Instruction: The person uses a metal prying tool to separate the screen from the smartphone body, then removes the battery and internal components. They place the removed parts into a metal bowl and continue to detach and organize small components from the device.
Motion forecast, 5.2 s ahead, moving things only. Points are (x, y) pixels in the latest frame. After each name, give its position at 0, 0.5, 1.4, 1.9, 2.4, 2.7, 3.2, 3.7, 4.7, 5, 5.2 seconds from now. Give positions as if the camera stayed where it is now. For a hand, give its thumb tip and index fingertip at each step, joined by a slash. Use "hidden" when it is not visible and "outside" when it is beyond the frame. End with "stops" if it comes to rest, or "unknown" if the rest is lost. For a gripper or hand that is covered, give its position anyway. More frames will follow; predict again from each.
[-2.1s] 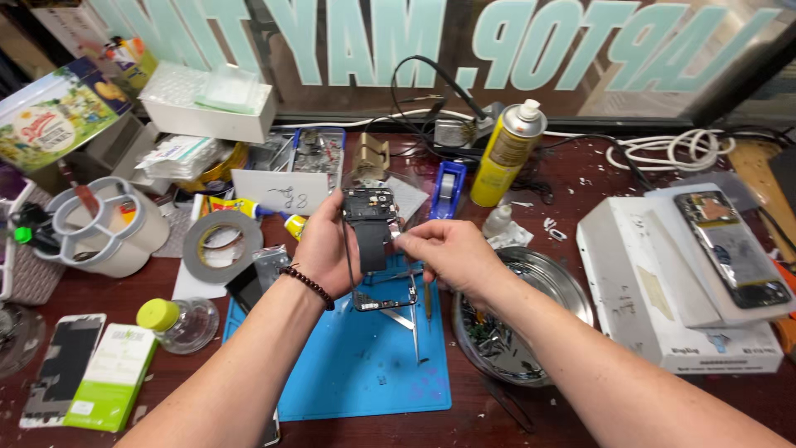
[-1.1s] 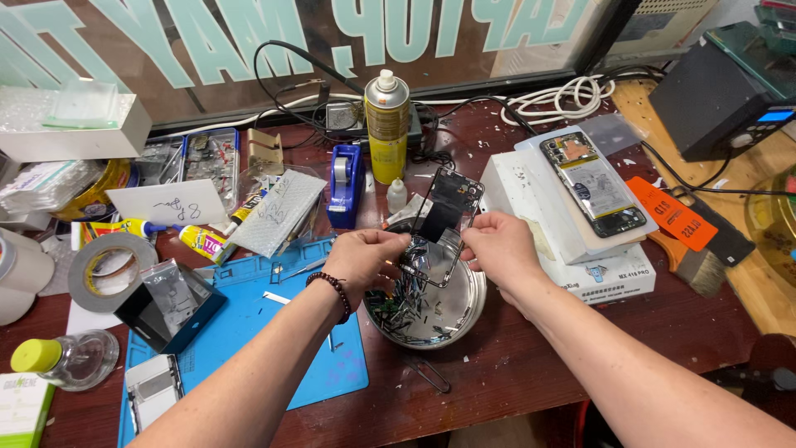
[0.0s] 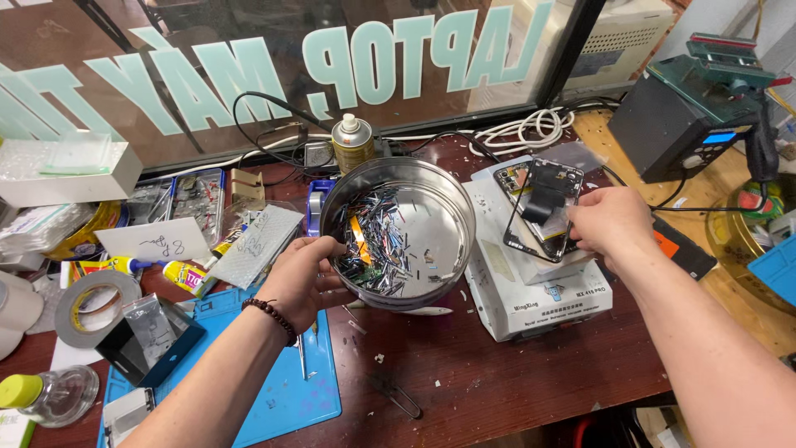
round metal bowl of small parts: (397, 234) (399, 237) (346, 259) (353, 260) (359, 257) (363, 254) (366, 254) (363, 252) (363, 250) (366, 247) (370, 246)
orange flex cable with green board: (361, 241) (364, 242) (374, 277) (376, 252) (378, 247) (381, 244) (386, 243) (393, 234) (396, 225) (400, 219) (395, 209)
left hand: (340, 249)/(334, 246) (336, 227)/(361, 229) (315, 221)/(346, 225) (325, 223)/(357, 230) (330, 219)/(361, 224) (332, 217)/(364, 221) (333, 215)/(367, 221) (328, 215)/(362, 221) (327, 209)/(363, 217) stops
right hand: (572, 211)/(575, 208) (573, 208)/(590, 201) (404, 278)/(394, 262) (407, 256)/(396, 250) (418, 247)/(409, 242) (436, 219)/(423, 216) (412, 256)/(393, 247) (406, 258)/(391, 248) (410, 291)/(405, 281) (415, 271)/(412, 270) (407, 266)/(395, 253)

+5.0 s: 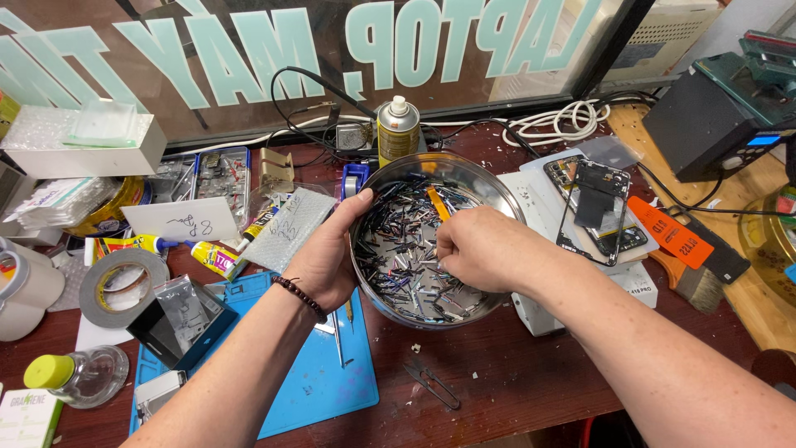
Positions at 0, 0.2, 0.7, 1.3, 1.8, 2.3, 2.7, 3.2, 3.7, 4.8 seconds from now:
round metal bowl of small parts: (438, 240) (442, 239) (446, 236) (444, 237) (442, 238) (442, 237) (446, 236) (444, 237) (458, 264) (414, 317)
orange flex cable with green board: (440, 209) (440, 199) (453, 211) (440, 192) (441, 197) (442, 194) (446, 196) (448, 194) hidden (431, 295)
left hand: (365, 193)/(398, 204) (366, 192)/(397, 200) (369, 190)/(402, 194) (368, 190)/(400, 196) (369, 188)/(403, 197) (367, 189)/(398, 197) (370, 188)/(402, 198) (372, 188)/(404, 198) (390, 223)/(409, 228) (368, 285)/(379, 286)
right hand: (450, 263)/(445, 261) (442, 257)/(429, 244) (409, 295)/(382, 270) (450, 234)/(437, 223) (433, 263)/(436, 250) (452, 239)/(440, 236) (437, 270)/(443, 255) (445, 267)/(436, 260) (428, 262)/(435, 257) (453, 227)/(445, 225)

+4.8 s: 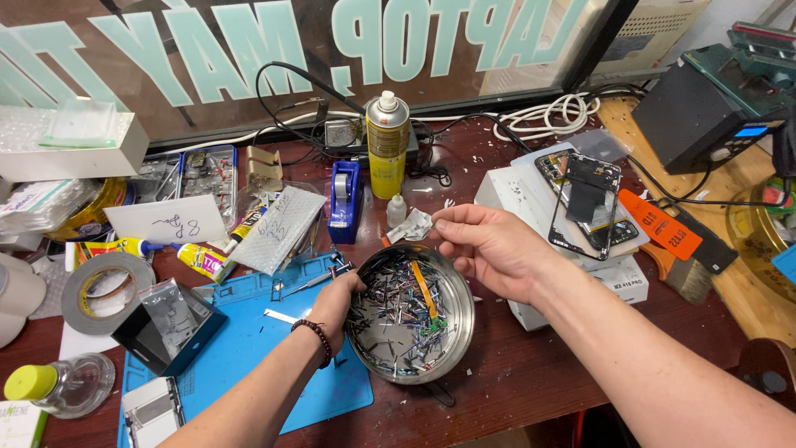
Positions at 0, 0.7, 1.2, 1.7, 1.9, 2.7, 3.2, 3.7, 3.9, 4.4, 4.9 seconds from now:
round metal bowl of small parts: (408, 314) (401, 307) (416, 274) (433, 246) (430, 245) (441, 247) (440, 253) (443, 251) (443, 252) (443, 255) (425, 247)
orange flex cable with green board: (424, 291) (417, 287) (440, 274) (444, 204) (441, 199) (456, 236) (467, 261) (460, 259) (460, 262) (459, 282) (464, 284)
tiny metal side button: (432, 219) (442, 220) (423, 240) hidden hidden hidden hidden hidden hidden hidden hidden
tiny dark side button: hidden hidden hidden hidden hidden hidden (415, 202) (418, 183) (421, 188) hidden hidden
left hand: (361, 283)/(372, 284) (355, 282)/(353, 272) (349, 240)/(355, 234) (357, 191)/(366, 193) (352, 190)/(374, 192) (367, 189)/(394, 187) (370, 193)/(391, 192) (369, 193)/(393, 195) (368, 192)/(394, 194) (368, 191)/(398, 194) (347, 189)/(376, 191)
right hand: (445, 223)/(438, 221) (460, 214)/(452, 211) (427, 236)/(424, 236) (414, 266)/(395, 243) (413, 257)/(400, 240) (419, 215)/(416, 208) (418, 195)/(418, 203) (429, 196)/(413, 183) (430, 198)/(417, 189) (416, 233)/(429, 208) (446, 267)/(419, 263)

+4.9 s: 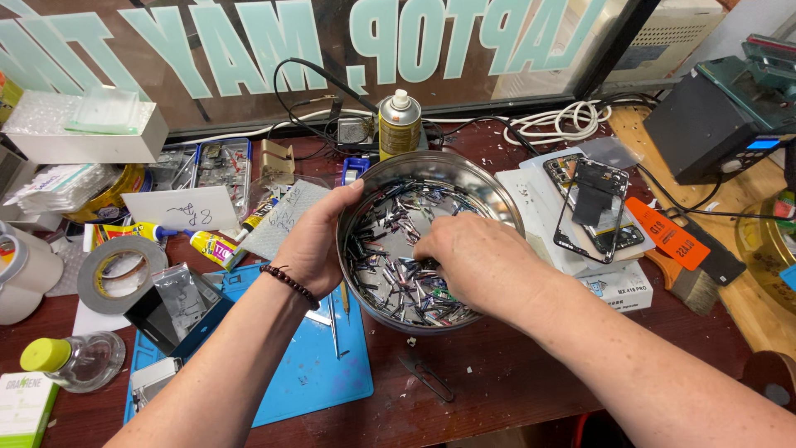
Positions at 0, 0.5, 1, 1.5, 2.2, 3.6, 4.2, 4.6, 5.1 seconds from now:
black phone midframe: (592, 209) (592, 209) (592, 209) (592, 209) (592, 209) (560, 214) (542, 205) (566, 212) (578, 210)
round metal bowl of small parts: (430, 243) (443, 251) (456, 251) (442, 250) (310, 223) (271, 204) stops
orange flex cable with green board: (467, 282) (472, 285) (482, 289) (475, 281) (347, 213) (299, 181) stops
tiny dark side button: hidden hidden hidden (438, 191) (411, 192) (559, 176) (569, 164) (530, 193) (527, 195)
left hand: (356, 184)/(384, 189) (371, 189)/(398, 192) (380, 192)/(407, 190) (371, 192)/(396, 191) (240, 212)/(253, 215) (494, 223)/(482, 220) (467, 209)/(470, 208) (482, 207)/(482, 203) (513, 205)/(508, 196)
right hand: (450, 266)/(424, 261) (439, 232)/(452, 232) (449, 216)/(451, 220) (440, 193)/(448, 179) (420, 200)/(421, 183) (566, 179)/(564, 166) (583, 166)/(575, 158) (539, 197)/(531, 174) (540, 195)/(530, 174)

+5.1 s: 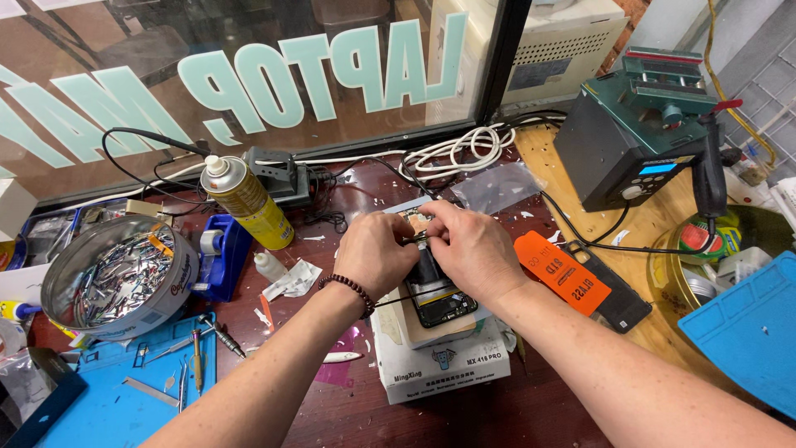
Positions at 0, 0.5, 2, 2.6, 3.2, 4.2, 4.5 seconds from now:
right hand: (435, 234)/(422, 212) (433, 231)/(423, 209) (432, 240)/(428, 233) (429, 241)/(428, 234) (425, 239)/(422, 235) (424, 239)/(417, 236) (424, 237)/(416, 230)

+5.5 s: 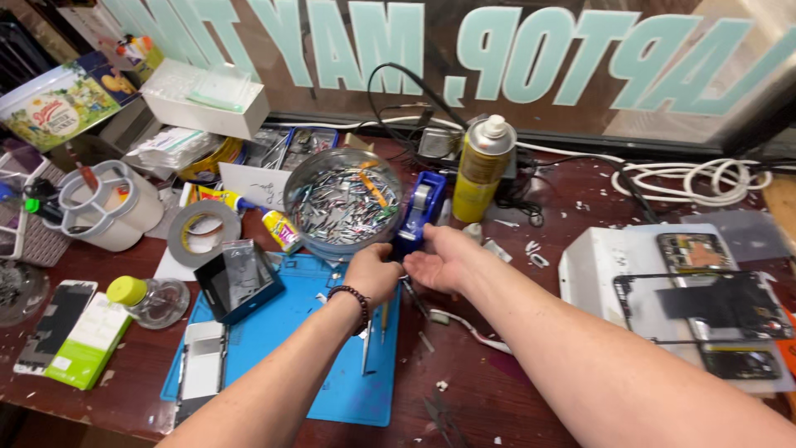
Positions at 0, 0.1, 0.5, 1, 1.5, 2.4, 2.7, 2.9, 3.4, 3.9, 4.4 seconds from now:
black phone midframe: (703, 307) (703, 307) (703, 307) (703, 307) (703, 307) (630, 296) (632, 297) (639, 295) (643, 301) (642, 309) (658, 309)
strip of clear tape: hidden hidden hidden hidden (447, 241) (624, 252) (618, 255) (624, 253) (634, 261) (632, 270) (652, 265)
left hand: (400, 264)/(392, 246) (408, 268)/(401, 242) (422, 268)/(419, 242) (427, 265)/(419, 241) (418, 252)/(415, 241) (593, 253)/(586, 252) (588, 257)/(581, 257) (598, 257)/(589, 254) (603, 268)/(627, 262) (608, 265)/(623, 253) (614, 255)/(594, 249)
right hand: (421, 223)/(411, 246) (422, 220)/(412, 239) (425, 237)/(425, 242) (428, 249)/(429, 252) (458, 215)/(455, 218) (643, 259)/(648, 248) (636, 263)/(643, 249) (642, 263)/(649, 250) (642, 272)/(645, 258) (649, 282)/(654, 269) (692, 278)/(694, 264)

